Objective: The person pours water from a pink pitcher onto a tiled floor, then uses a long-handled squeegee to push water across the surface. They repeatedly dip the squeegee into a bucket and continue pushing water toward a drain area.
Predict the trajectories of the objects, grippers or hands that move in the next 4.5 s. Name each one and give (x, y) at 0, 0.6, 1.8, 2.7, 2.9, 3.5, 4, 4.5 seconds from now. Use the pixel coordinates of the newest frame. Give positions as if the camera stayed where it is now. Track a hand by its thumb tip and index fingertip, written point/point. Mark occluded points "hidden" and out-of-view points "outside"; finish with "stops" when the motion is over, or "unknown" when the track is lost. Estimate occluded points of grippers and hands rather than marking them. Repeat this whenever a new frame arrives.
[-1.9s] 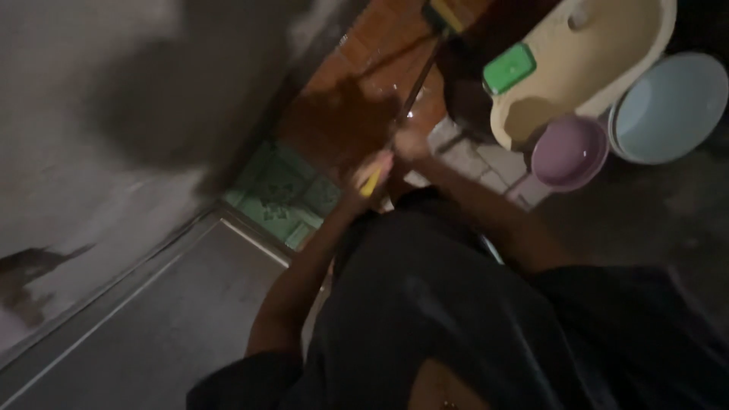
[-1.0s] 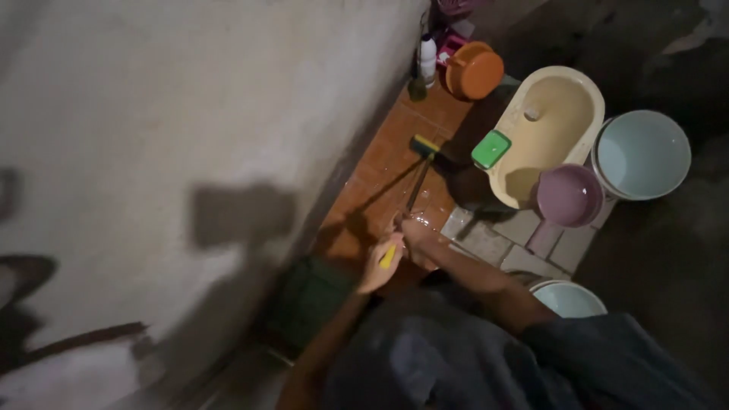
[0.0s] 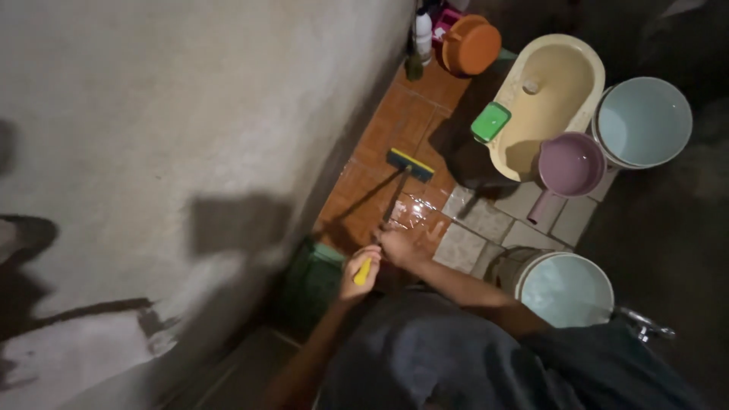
long-handled floor brush/squeegee with blue and yellow head: (393, 205) (411, 189) (388, 194) (385, 191) (394, 185) (397, 218) (380, 240) (411, 235)
left hand: (379, 256)/(379, 250) (400, 243)/(399, 236) (381, 250)/(381, 243) (368, 247)/(369, 240) (384, 240)/(384, 234) (378, 265)/(379, 259) (350, 285)/(353, 280) (381, 277)/(383, 273)
right hand: (377, 242)/(376, 230) (395, 225)/(391, 216) (377, 231)/(373, 217) (376, 226)/(372, 217) (385, 219)/(381, 208) (389, 239)/(385, 232) (374, 263)/(369, 255) (397, 256)/(394, 246)

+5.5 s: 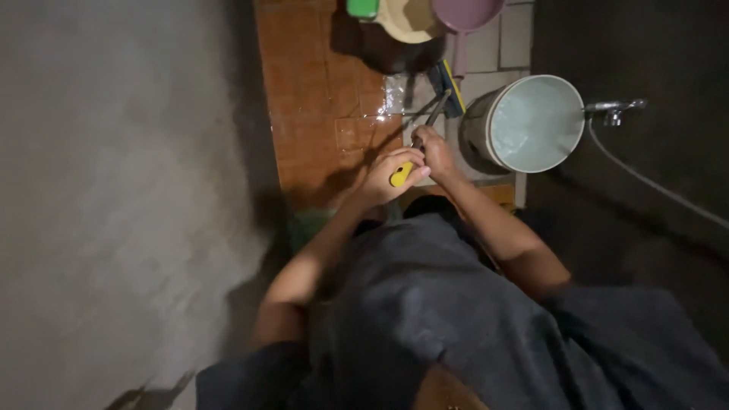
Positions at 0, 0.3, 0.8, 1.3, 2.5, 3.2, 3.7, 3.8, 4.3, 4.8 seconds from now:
long-handled floor brush/squeegee with blue and yellow head: (433, 120) (478, 72) (494, 63) (547, 17) (567, 51) (573, 57) (585, 25) (567, 41) (560, 38) (520, 80)
left hand: (425, 173)/(420, 167) (479, 133)/(473, 131) (487, 116)/(484, 115) (564, 72)/(555, 63) (587, 105)/(579, 107) (597, 109)/(589, 110) (607, 75)/(602, 64) (585, 94)/(576, 84) (577, 99)/(569, 89) (537, 145)/(533, 140)
right hand: (417, 145)/(415, 137) (466, 106)/(459, 97) (465, 109)/(462, 98) (517, 62)/(520, 50) (529, 108)/(526, 94) (528, 112)/(522, 101) (545, 67)/(536, 65) (531, 80)/(523, 75) (529, 90)/(528, 75) (493, 125)/(484, 122)

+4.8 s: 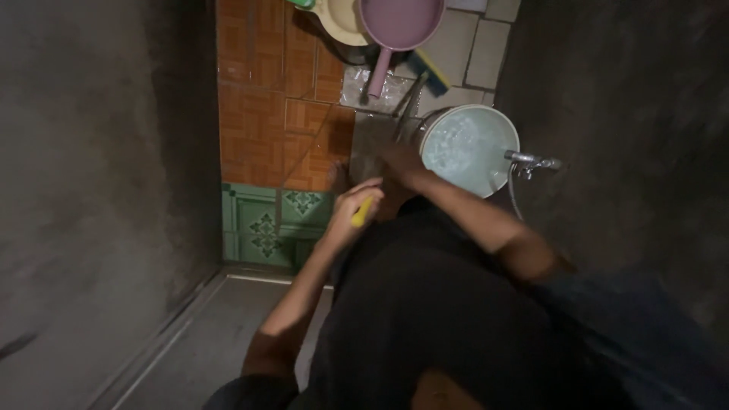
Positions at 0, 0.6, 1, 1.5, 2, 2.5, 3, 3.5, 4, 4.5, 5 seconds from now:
long-handled floor brush/squeegee with blue and yellow head: (402, 125) (428, 105) (371, 136) (395, 114) (330, 165) (392, 133) (389, 139) (353, 127) (401, 113) (349, 144) (363, 127)
left hand: (380, 202)/(381, 195) (407, 171)/(412, 151) (344, 216)/(346, 204) (367, 175)/(370, 164) (297, 236)/(299, 230) (355, 199)/(361, 191) (355, 210)/(364, 196) (308, 202)/(315, 188) (367, 176)/(373, 165) (318, 217)/(319, 205) (338, 186)/(339, 178)
right hand: (385, 159)/(379, 153) (420, 136)/(417, 122) (373, 164)/(366, 156) (391, 150)/(388, 131) (329, 196)/(327, 183) (379, 167)/(380, 152) (370, 178)/(374, 162) (339, 163)/(340, 153) (386, 142)/(389, 126) (345, 173)/(345, 162) (361, 160)/(360, 141)

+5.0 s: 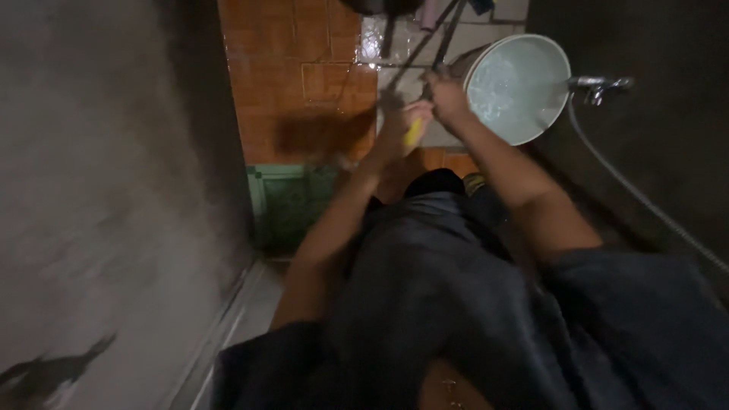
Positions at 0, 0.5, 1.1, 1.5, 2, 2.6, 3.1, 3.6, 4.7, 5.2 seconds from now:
long-handled floor brush/squeegee with blue and yellow head: (441, 57) (339, 134) (350, 115) (345, 124) (308, 132) (334, 129) (291, 150) (290, 134) (299, 147) (288, 118)
left hand: (427, 125)/(428, 115) (316, 219)/(318, 210) (319, 193)/(322, 184) (326, 206)/(330, 198) (279, 203)/(279, 198) (313, 191)/(312, 187) (273, 215)/(273, 212) (259, 196)/(259, 193) (270, 212)/(268, 212) (257, 183)/(256, 182)
right hand: (429, 102)/(425, 80) (330, 173)/(332, 166) (340, 156)/(338, 151) (344, 151)/(347, 144) (310, 150)/(314, 145) (331, 144)/(339, 134) (299, 159)/(305, 151) (294, 147)/(300, 138) (310, 161)/(312, 151) (294, 139)/(297, 132)

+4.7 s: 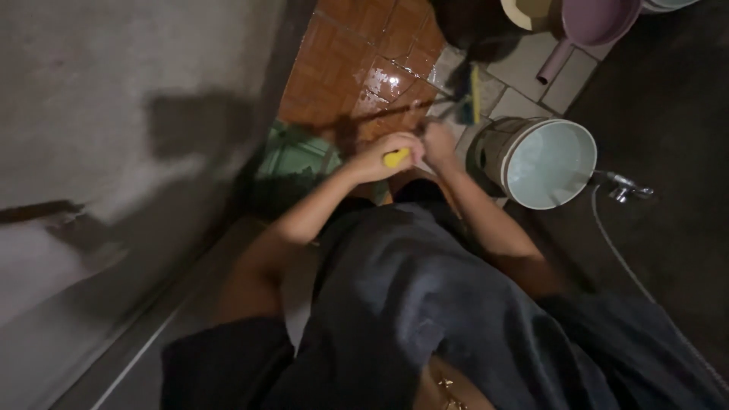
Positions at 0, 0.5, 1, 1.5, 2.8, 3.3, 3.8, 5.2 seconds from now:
long-handled floor brush/squeegee with blue and yellow head: (441, 117) (440, 88) (475, 97) (401, 83) (411, 82) (438, 98) (357, 84) (356, 48)
left hand: (414, 161)/(414, 160) (410, 130)/(411, 128) (457, 135)/(456, 134) (376, 127)/(373, 126) (373, 114)/(375, 110) (409, 128)/(408, 126) (331, 137)/(330, 136) (356, 117)/(355, 111)
right hand: (415, 137)/(419, 129) (408, 110)/(412, 105) (444, 110)/(452, 108) (380, 105)/(387, 101) (384, 102)/(391, 97) (413, 106)/(421, 105) (343, 106)/(349, 102) (353, 101)/(351, 92)

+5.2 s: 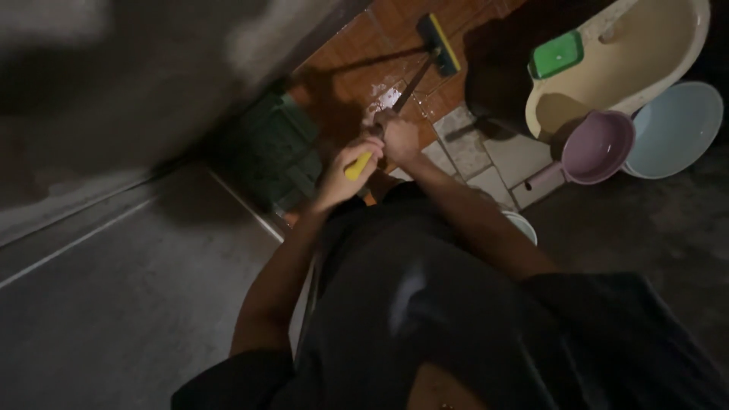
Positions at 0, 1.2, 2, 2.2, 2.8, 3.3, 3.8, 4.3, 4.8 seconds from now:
long-handled floor brush/squeegee with blue and yellow head: (407, 93) (347, 160) (464, 208) (462, 180) (476, 201) (437, 141) (435, 178) (448, 203) (478, 173)
left hand: (380, 158)/(381, 152) (317, 229)/(317, 222) (441, 242)/(445, 237) (441, 214)/(444, 208) (459, 222)/(462, 220) (427, 167)/(430, 166) (413, 185)/(417, 185) (433, 206)/(436, 208) (489, 187)/(493, 189)
right hand: (376, 131)/(378, 121) (340, 172)/(340, 164) (444, 204)/(449, 197) (438, 177)/(441, 170) (449, 196)/(455, 185) (411, 144)/(417, 132) (410, 176)/(417, 169) (429, 188)/(421, 184) (439, 162)/(446, 155)

